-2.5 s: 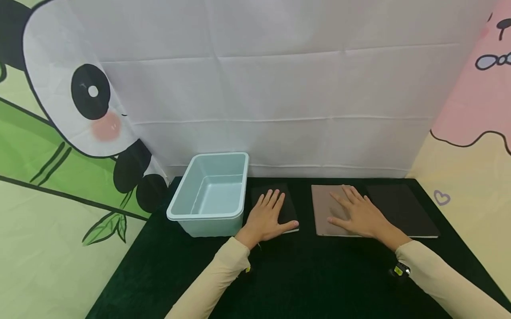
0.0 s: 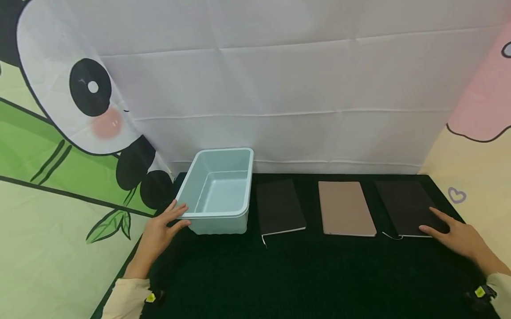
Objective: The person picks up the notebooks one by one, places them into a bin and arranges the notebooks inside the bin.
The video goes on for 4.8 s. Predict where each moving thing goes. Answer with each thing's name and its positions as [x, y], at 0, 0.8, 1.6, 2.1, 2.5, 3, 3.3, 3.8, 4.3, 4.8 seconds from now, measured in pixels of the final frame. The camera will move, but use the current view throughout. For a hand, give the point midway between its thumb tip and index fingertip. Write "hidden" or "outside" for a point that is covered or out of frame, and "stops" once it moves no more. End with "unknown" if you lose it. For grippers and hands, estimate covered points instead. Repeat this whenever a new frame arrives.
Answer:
black notebook: [410, 208] [409, 207] [412, 210] [410, 205] [394, 189] [348, 166] [320, 158] [276, 150] [241, 159] [225, 169]
right hand: [419, 216] [420, 219] [423, 217] [419, 210] [411, 200] [366, 174] [337, 164] [290, 154] [252, 162] [230, 170]

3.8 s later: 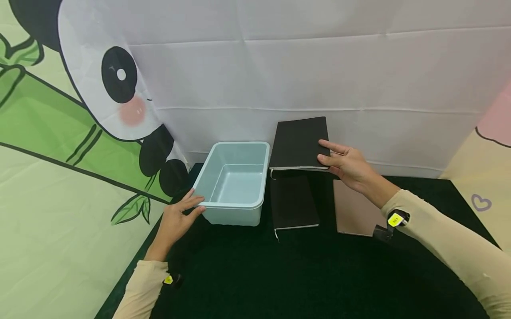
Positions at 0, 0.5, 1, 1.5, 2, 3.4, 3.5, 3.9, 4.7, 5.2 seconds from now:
black notebook: [300, 144] [264, 153] [246, 161] [237, 170] [235, 174] [242, 188] stops
right hand: [311, 150] [271, 156] [249, 162] [234, 169] [229, 172] [250, 168] [261, 168] [308, 176] [360, 212] [367, 219]

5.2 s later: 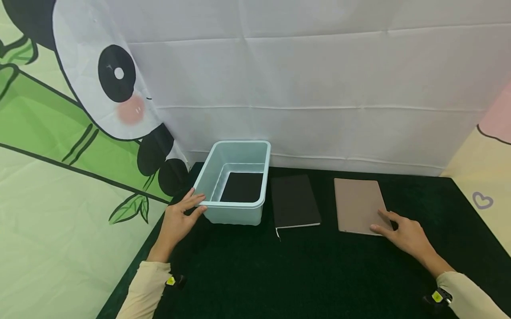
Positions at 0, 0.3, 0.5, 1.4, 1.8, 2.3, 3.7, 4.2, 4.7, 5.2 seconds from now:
beige notebook: [361, 206] [361, 206] [361, 205] [359, 206] [359, 204] [359, 201] [309, 163] [281, 159] [256, 159] [242, 163]
right hand: [368, 219] [367, 219] [365, 219] [364, 217] [366, 213] [367, 209] [322, 169] [293, 162] [264, 160] [246, 162]

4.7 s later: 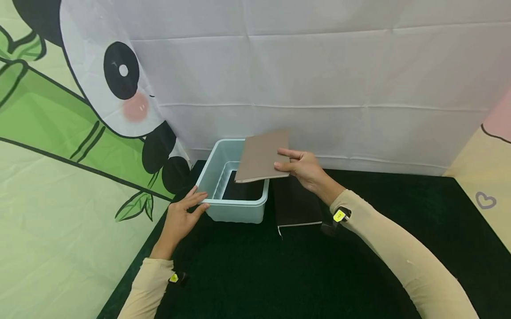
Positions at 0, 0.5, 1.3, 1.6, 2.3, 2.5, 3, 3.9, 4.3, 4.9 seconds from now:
beige notebook: [263, 157] [249, 161] [241, 170] [240, 174] [243, 180] [242, 185] stops
black notebook: [298, 202] [298, 202] [298, 202] [298, 202] [298, 202] [298, 202] [298, 202] [298, 202] [298, 202] [313, 190]
right hand: [269, 158] [251, 159] [237, 165] [235, 169] [237, 175] [246, 166] [288, 169] [304, 202] [304, 205] [304, 209]

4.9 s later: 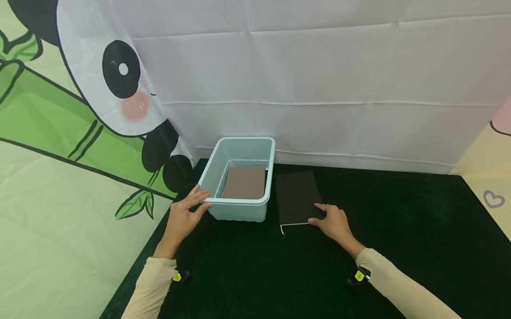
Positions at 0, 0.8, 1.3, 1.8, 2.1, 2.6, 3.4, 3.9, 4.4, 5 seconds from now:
black notebook: [299, 198] [274, 210] [266, 213] [264, 215] [263, 213] [253, 202] [236, 172] [234, 166] [232, 167] [223, 174]
right hand: [305, 210] [299, 213] [299, 208] [307, 206] [314, 202] [318, 188] [287, 161] [268, 159] [255, 162] [239, 166]

